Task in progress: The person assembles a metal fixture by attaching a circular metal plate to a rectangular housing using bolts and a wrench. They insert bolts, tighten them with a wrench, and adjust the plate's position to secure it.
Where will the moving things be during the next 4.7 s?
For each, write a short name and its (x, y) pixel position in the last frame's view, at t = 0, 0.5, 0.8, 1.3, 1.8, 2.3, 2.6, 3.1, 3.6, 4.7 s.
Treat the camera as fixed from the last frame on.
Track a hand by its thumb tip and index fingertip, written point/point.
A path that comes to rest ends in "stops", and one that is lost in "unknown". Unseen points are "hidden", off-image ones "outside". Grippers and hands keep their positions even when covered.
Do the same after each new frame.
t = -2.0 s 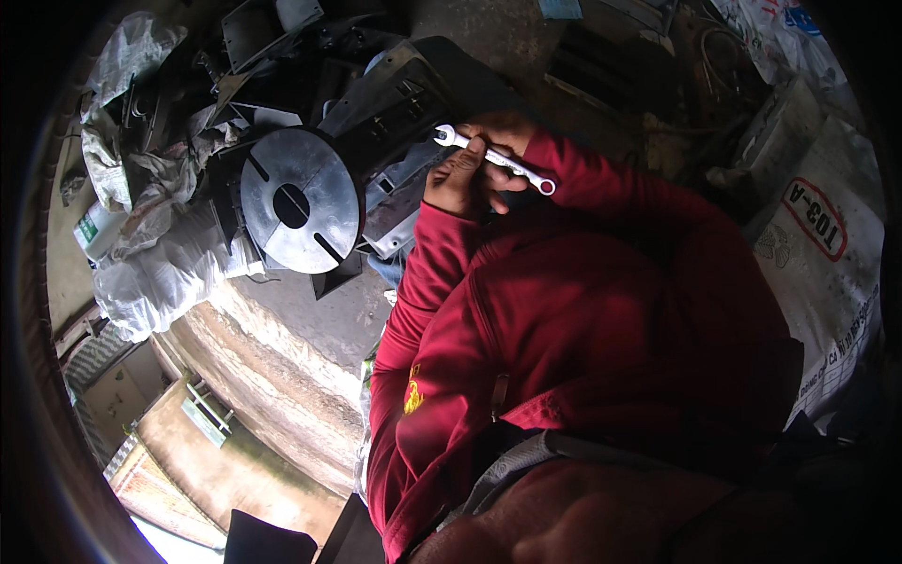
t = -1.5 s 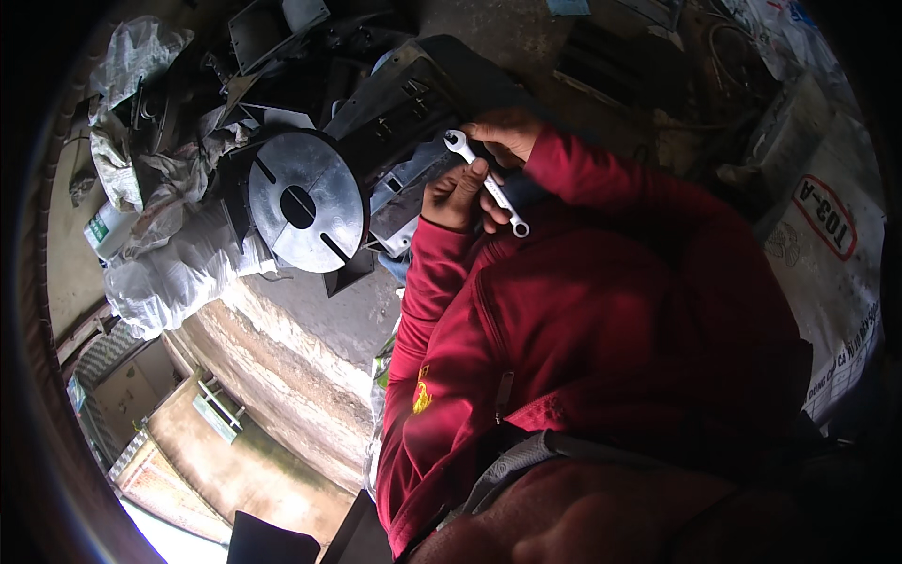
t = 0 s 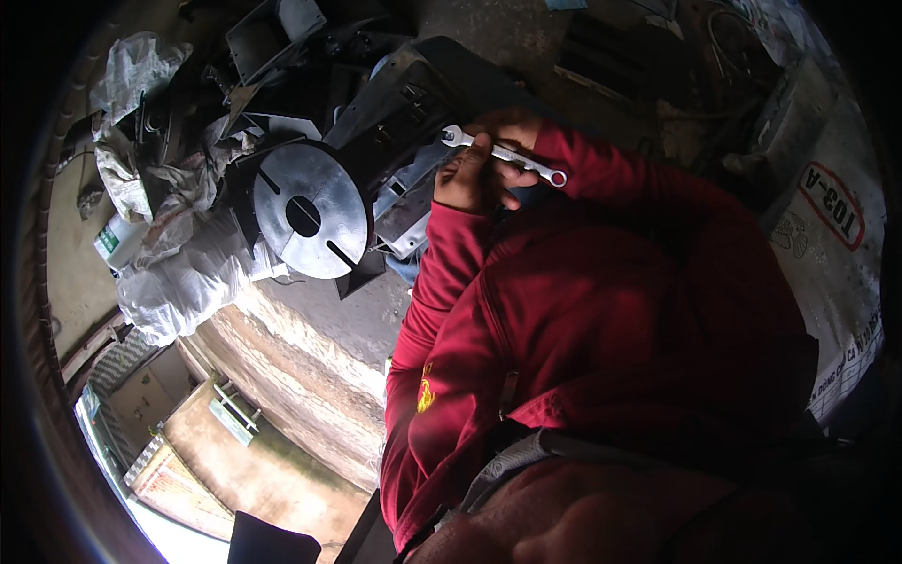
silver combination wrench: (505, 155) (475, 196) (475, 196) (469, 209) (473, 202) (488, 196) (501, 183) (463, 193) (509, 160) (486, 185)
left hand: (478, 139)/(500, 146) (467, 176)/(482, 198) (470, 177)/(483, 200) (459, 187)/(476, 207) (464, 183)/(482, 204) (480, 180)/(498, 200) (488, 164)/(508, 182) (457, 167)/(473, 187) (487, 145)/(512, 158) (466, 157)/(486, 177)
right hand: (476, 131)/(461, 147) (460, 121)/(481, 138) (445, 92)/(489, 120) (481, 134)/(480, 137) (465, 131)/(432, 71) (467, 132)/(408, 94) (466, 135)/(410, 96) (458, 134)/(406, 98) (458, 132)/(407, 98) (459, 137)/(411, 105)

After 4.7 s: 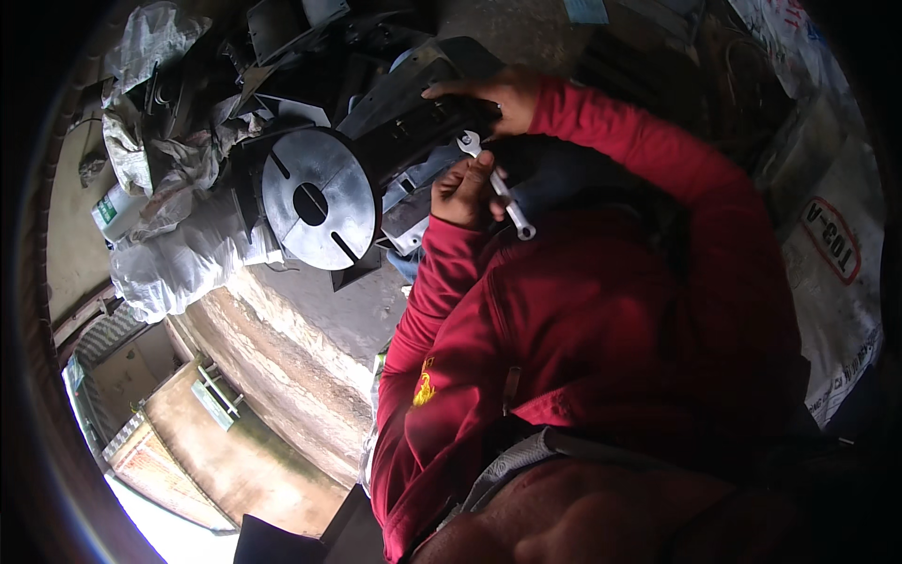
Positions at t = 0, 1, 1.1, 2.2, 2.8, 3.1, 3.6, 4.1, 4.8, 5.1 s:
silver combination wrench: (496, 183) (527, 146) (524, 139) (483, 184) (454, 189) (473, 231) hidden hidden (403, 205) (421, 213)
black metal housing with slotted circular plate: (378, 164) (380, 156) (379, 155) (375, 155) (388, 150) stops
handful of silver bolts and nuts: hidden hidden hidden hidden (557, 143) (504, 191) hidden hidden hidden hidden
left hand: (479, 153)/(496, 175) (503, 135)/(527, 143) (498, 132)/(524, 139) (473, 154)/(492, 166) (462, 195)/(466, 185) (486, 231)/(476, 207) (400, 201)/(403, 190) (397, 185)/(391, 176) (415, 200)/(398, 191) (472, 227)/(463, 212)
right hand: (474, 133)/(430, 95) (475, 124)/(427, 87) (477, 124)/(428, 86) (472, 132)/(425, 87) (533, 108)/(503, 131) (475, 152)/(440, 183) (444, 172)/(438, 183) (430, 186)/(440, 189) (417, 168)/(411, 159) (407, 172)/(406, 161)

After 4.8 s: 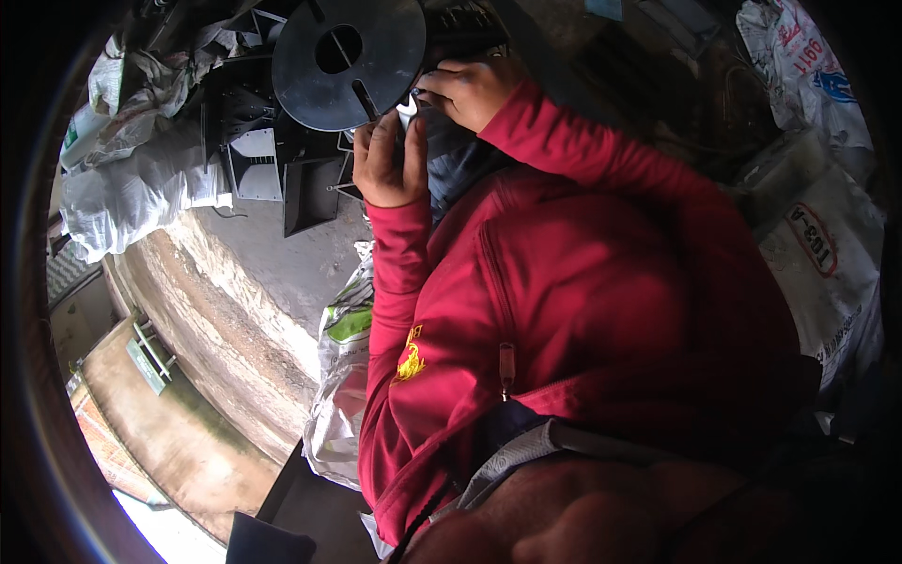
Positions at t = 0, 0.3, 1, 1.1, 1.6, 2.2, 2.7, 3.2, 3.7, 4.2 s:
silver combination wrench: (404, 130) (421, 144) (459, 178) stops
dark L-shaped socket wrench: hidden (460, 180) (385, 147) (390, 141) (398, 137) (381, 147) (403, 133) (403, 130) (393, 128) (391, 127)
left hand: (422, 124)/(405, 111) (471, 168)/(466, 151) (390, 171)/(373, 144) (398, 162)/(377, 130) (402, 162)/(380, 135) (386, 168)/(367, 137) (397, 160)/(389, 126) (393, 160)/(406, 124) (379, 158)/(388, 130) (383, 153)/(401, 122)
right hand: (427, 96)/(423, 85) (418, 96)/(419, 85) (419, 95)/(416, 84) (422, 94)/(418, 83) (421, 95)/(421, 86) (493, 79)/(480, 4) (502, 81)/(455, 7) (499, 79)/(451, 5) stops

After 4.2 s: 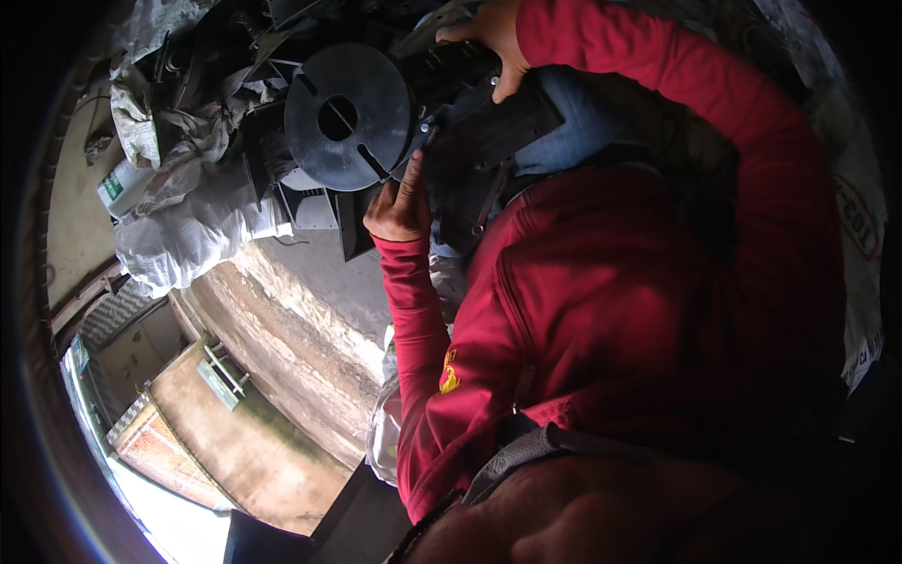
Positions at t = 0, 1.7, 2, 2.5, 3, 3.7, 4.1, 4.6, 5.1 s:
black metal housing with slotted circular plate: (416, 99) (417, 99) (418, 96) (417, 96) (413, 97) (422, 95) (386, 58) (433, 76) (419, 97)
dark L-shaped socket wrench: (417, 158) (409, 160) (403, 169) (414, 153) (493, 168) (518, 166) (533, 164) stops
left hand: (416, 182)/(423, 154) (421, 184)/(400, 156) (414, 182)/(391, 160) (427, 175)/(407, 143) (486, 190)/(476, 157) (384, 72)/(390, 68) (396, 113)/(401, 93) (433, 146)/(453, 132) (429, 176)/(345, 130)
right hand: (506, 96)/(442, 32) (503, 100)/(439, 35) (506, 94)/(445, 28) (505, 96)/(443, 31) (502, 94)/(441, 24) (455, 101)/(472, 123) (376, 21)/(395, 24) outside (476, 109)/(475, 126)

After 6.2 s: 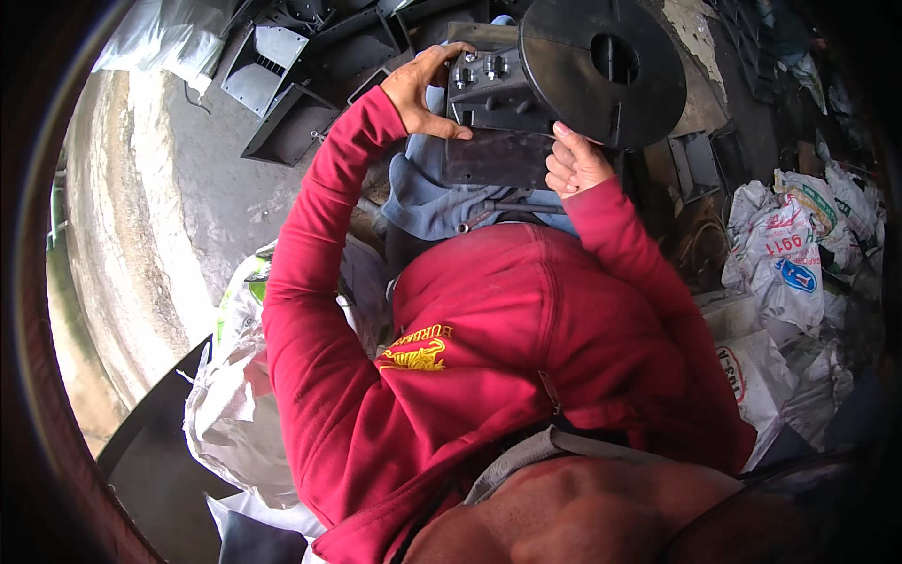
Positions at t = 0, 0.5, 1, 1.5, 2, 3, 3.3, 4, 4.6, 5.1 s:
handful of silver bolts and nuts: hidden hidden (554, 203) (527, 204) (519, 204) hidden hidden hidden hidden hidden
silver bolt: hidden hidden hidden (515, 189) (476, 164) (428, 139) (418, 142) (459, 116) hidden hidden
left hand: (460, 130)/(470, 46) (460, 128)/(464, 47) (494, 216)/(504, 198) (511, 205)/(513, 188) (473, 175)/(470, 159) (429, 151)/(427, 133) (420, 146)/(416, 129) (452, 112)/(447, 109) (455, 122)/(455, 111) (442, 123)/(434, 109)
right hand: (560, 124)/(574, 150) (559, 127)/(572, 149) (582, 138)/(509, 160) (537, 141)/(485, 170) (494, 169)/(474, 169) (474, 129)/(465, 132) (477, 129)/(480, 141) (480, 122)/(488, 145) (472, 124)/(472, 144) (466, 121)/(473, 154)

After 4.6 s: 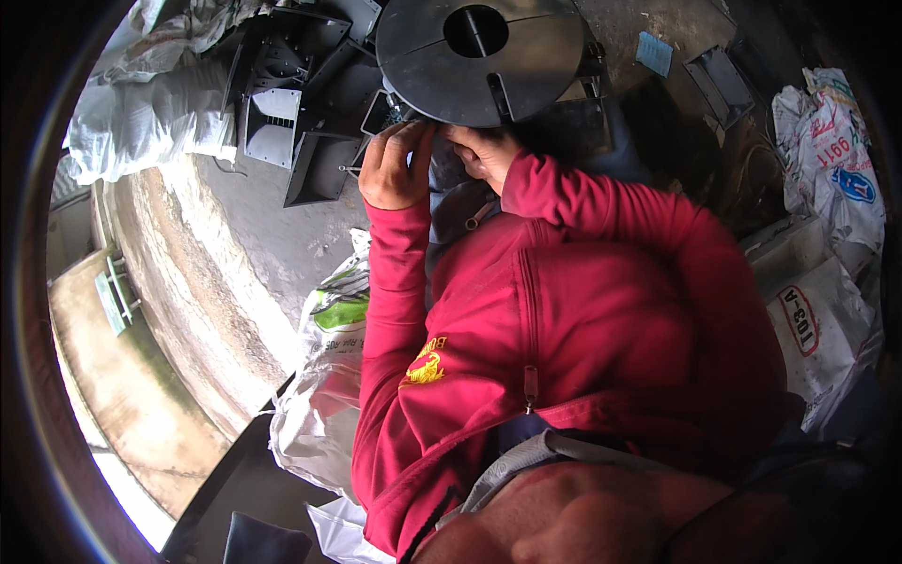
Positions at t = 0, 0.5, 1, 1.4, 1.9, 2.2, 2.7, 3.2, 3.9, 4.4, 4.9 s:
left hand: (426, 131)/(417, 123) (419, 135)/(403, 127) (421, 133)/(412, 129) (422, 140)/(415, 127) (414, 137)/(400, 131) (419, 137)/(416, 129) (419, 142)/(423, 128) (416, 134)/(397, 125) (421, 139)/(412, 128) (418, 137)/(404, 129) (421, 139)/(404, 128)

